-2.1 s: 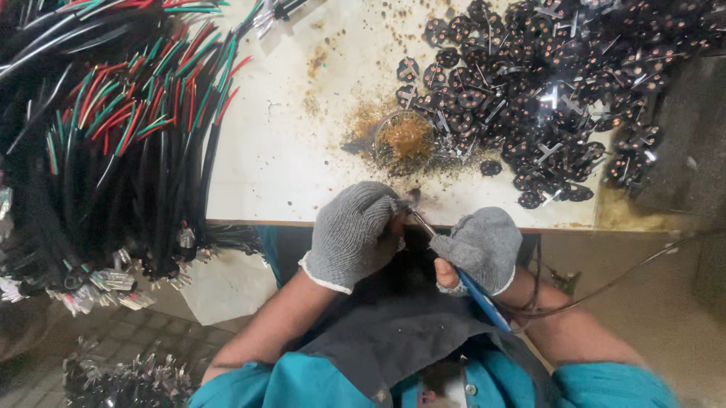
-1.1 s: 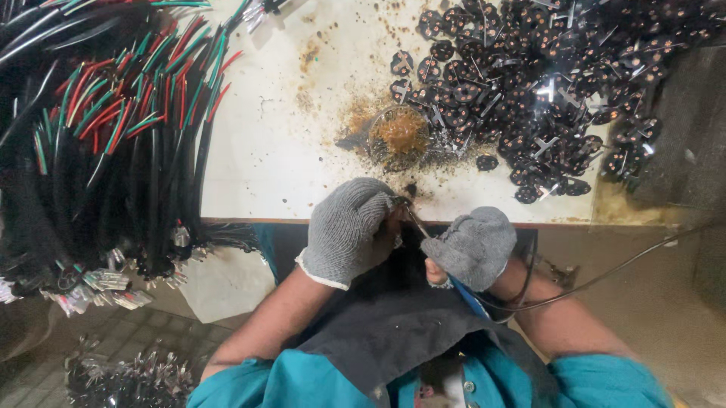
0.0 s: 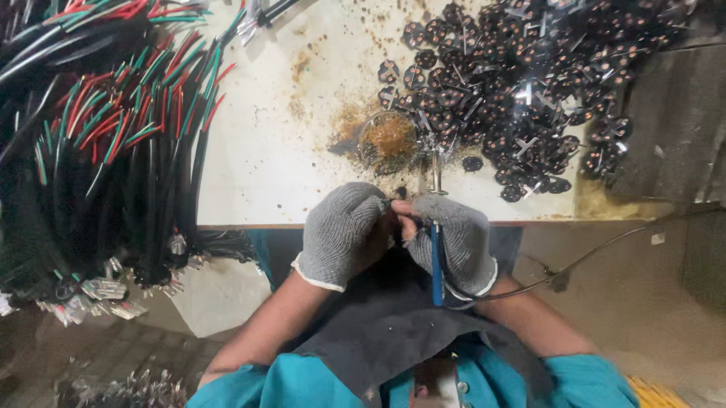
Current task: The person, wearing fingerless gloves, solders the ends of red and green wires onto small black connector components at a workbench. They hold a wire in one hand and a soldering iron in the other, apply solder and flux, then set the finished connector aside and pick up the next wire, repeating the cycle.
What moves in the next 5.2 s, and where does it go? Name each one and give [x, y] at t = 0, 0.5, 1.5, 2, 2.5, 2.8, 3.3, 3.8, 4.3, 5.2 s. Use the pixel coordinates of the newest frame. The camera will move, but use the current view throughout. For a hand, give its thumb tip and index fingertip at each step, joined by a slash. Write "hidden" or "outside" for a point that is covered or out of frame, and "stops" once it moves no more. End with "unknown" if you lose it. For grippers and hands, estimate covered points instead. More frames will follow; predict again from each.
blue-handled soldering iron: [437, 230] [511, 200] [469, 226] [467, 227] [461, 241] [485, 243] [469, 229] [473, 225] [469, 246] [440, 215]
black cable with red and green wires and connector: [381, 218] [382, 211] [334, 257] outside stops
small round black connector: [472, 163] [474, 163] [430, 193] [434, 198] [420, 208] [452, 230] [404, 229] [403, 230] [402, 217] [401, 196]
left hand: [386, 215]/[384, 214] [385, 215]/[383, 210] [348, 257]/[338, 239] [469, 197]/[498, 117] unknown
right hand: [407, 215]/[400, 203] [476, 172]/[492, 158] [438, 198]/[447, 206] [436, 204]/[441, 205] [432, 222]/[436, 216] [437, 237]/[440, 225] [415, 227]/[419, 221] [422, 235]/[428, 228] [434, 237]/[423, 223] [393, 208]/[417, 200]

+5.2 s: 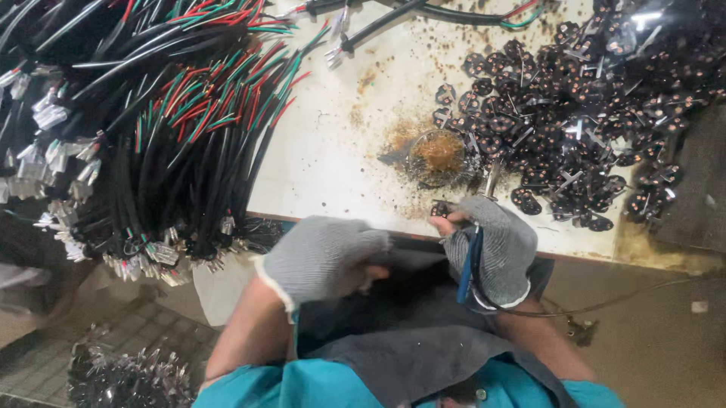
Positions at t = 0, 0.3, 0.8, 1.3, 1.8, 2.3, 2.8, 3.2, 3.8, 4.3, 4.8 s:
blue-handled soldering iron: [478, 232] [478, 231] [478, 238] [498, 253] [509, 244] [501, 256] [512, 248] [507, 241] [530, 261] [482, 232] [475, 243]
black cable with red and green wires: hidden hidden [119, 213] [414, 262] [416, 261] [407, 244] [416, 251] [408, 247] [398, 251] [383, 167] [375, 192]
left hand: [377, 270]/[373, 244] [186, 182]/[150, 160] [174, 203]/[161, 207] [420, 274]/[420, 254] [415, 264]/[429, 256] [413, 242]/[421, 232] [434, 258]/[436, 246] [432, 251]/[432, 242] [425, 235]/[417, 233] [413, 164]/[399, 162] [410, 183]/[399, 181]
right hand: [432, 220]/[456, 215] [432, 220]/[455, 214] [432, 221]/[456, 214] [445, 249]/[450, 247] [445, 245]/[453, 242] [444, 244]/[451, 243] [453, 252]/[454, 244] [451, 240]/[456, 237] [471, 233]/[475, 233] [444, 214]/[468, 204] [438, 221]/[455, 209]

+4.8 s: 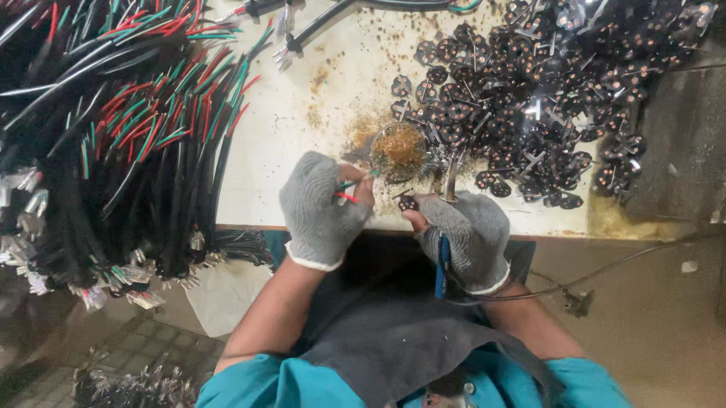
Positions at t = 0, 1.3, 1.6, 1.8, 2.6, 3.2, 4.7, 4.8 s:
blue-handled soldering iron: [445, 236] [450, 269] [442, 266] [443, 270] [448, 272] [446, 272] [471, 222] [477, 228]
black cable with red and green wires: [337, 194] [387, 219] [389, 218] stops
left hand: [372, 181]/[360, 181] [396, 227]/[393, 208] [399, 223]/[396, 207] [401, 225]/[395, 209] stops
right hand: [406, 216]/[421, 203] [434, 259]/[428, 238] [430, 259]/[421, 233] [431, 259]/[425, 232] [430, 262]/[429, 251] [435, 264]/[428, 241] [414, 217]/[420, 210] [415, 222]/[423, 217]

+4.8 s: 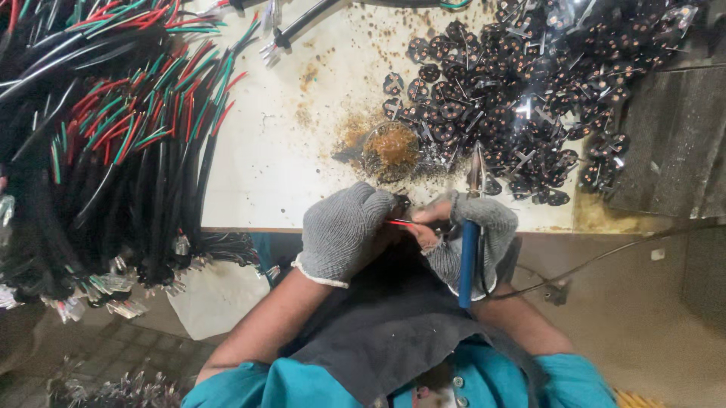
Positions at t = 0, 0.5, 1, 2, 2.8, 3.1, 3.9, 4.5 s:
blue-handled soldering iron: [471, 227] [462, 223] [479, 234] [489, 226] [477, 228] [472, 257] [434, 232] [445, 251]
small round black connector: [400, 203] [400, 203] [405, 223] [343, 118] [330, 127] [412, 227] [393, 206] [395, 209]
black cable with red and green wires: [387, 222] [390, 226] [389, 252] [333, 161] [320, 173] [367, 245] [382, 217] [381, 220]
left hand: [398, 227]/[388, 212] [396, 227]/[385, 217] [397, 253]/[404, 237] [354, 159]/[344, 157] [348, 175]/[337, 176] [395, 265]/[383, 260] [382, 230]/[377, 213] [382, 215]/[380, 214]
right hand: [409, 222]/[417, 217] [399, 224]/[413, 219] [420, 249]/[432, 241] [439, 207]/[444, 205] [428, 213]/[434, 206] [418, 237]/[424, 220] [404, 216]/[410, 217] [407, 260]/[419, 226]

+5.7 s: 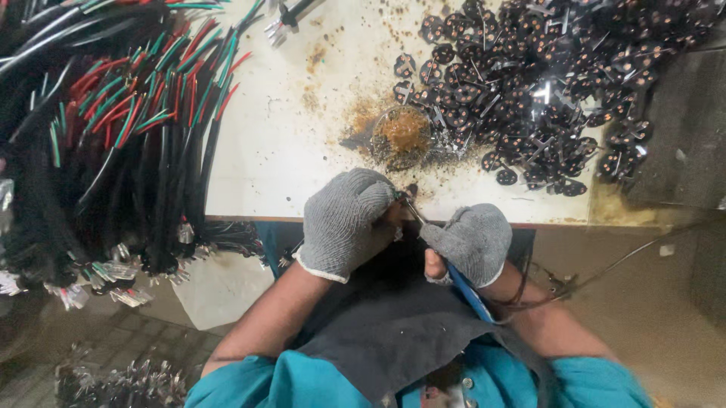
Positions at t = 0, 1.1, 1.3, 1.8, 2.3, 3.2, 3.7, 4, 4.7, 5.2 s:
blue-handled soldering iron: [447, 261] [445, 264] [466, 245] [515, 232] [462, 263] [523, 238] [524, 207] [512, 206] [458, 217] [452, 241]
small round black connector: [506, 177] [506, 177] [506, 177] [506, 177] [506, 177] [506, 177] [491, 164] [480, 169] [451, 181] [432, 189]
right hand: [431, 247]/[427, 234] [427, 250]/[422, 234] [440, 256]/[447, 234] [484, 234]/[510, 206] [432, 262]/[435, 237] [485, 242]/[489, 219] [503, 172]/[498, 171] [507, 187]/[489, 172] [436, 200]/[440, 187] [440, 219]/[433, 217]

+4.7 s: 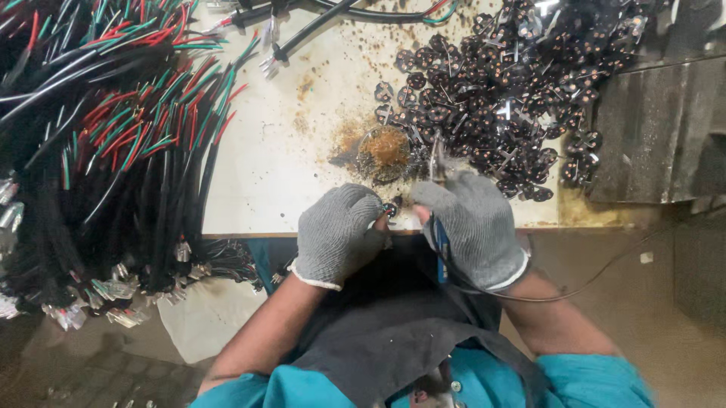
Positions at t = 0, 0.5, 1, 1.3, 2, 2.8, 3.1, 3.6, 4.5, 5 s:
blue-handled soldering iron: [438, 221] [434, 244] [430, 237] [433, 238] [461, 234] [435, 230] [431, 237] [435, 228] [469, 224] [462, 222]
small round black connector: [390, 210] [386, 212] [388, 211] [388, 210] [418, 219] hidden hidden hidden hidden hidden
black cable with red and green wires: [375, 222] [374, 222] [378, 221] [378, 220] [354, 238] hidden hidden hidden hidden hidden
small round black connector: [429, 191] [413, 199] [402, 209] [407, 207] [412, 202] [400, 207] [396, 213] [399, 205] stops
black cable with red and green wires: hidden hidden hidden hidden hidden hidden [160, 201] [170, 205] [378, 252] [384, 241]
left hand: [385, 213]/[375, 213] [381, 220]/[373, 215] [379, 219]/[373, 214] [379, 217]/[373, 212] [365, 249]/[363, 219] [237, 179]/[227, 179] [181, 211]/[153, 205] [189, 216]/[158, 195] [373, 264]/[376, 251] [387, 242]/[388, 237]
right hand: [417, 207]/[420, 195] [423, 225]/[416, 223] [399, 221]/[400, 224] [400, 217]/[409, 223] [401, 232]/[419, 208] [410, 221]/[414, 216] [399, 223]/[406, 221] [395, 217]/[412, 209] [414, 238]/[416, 228] [407, 231]/[416, 226]

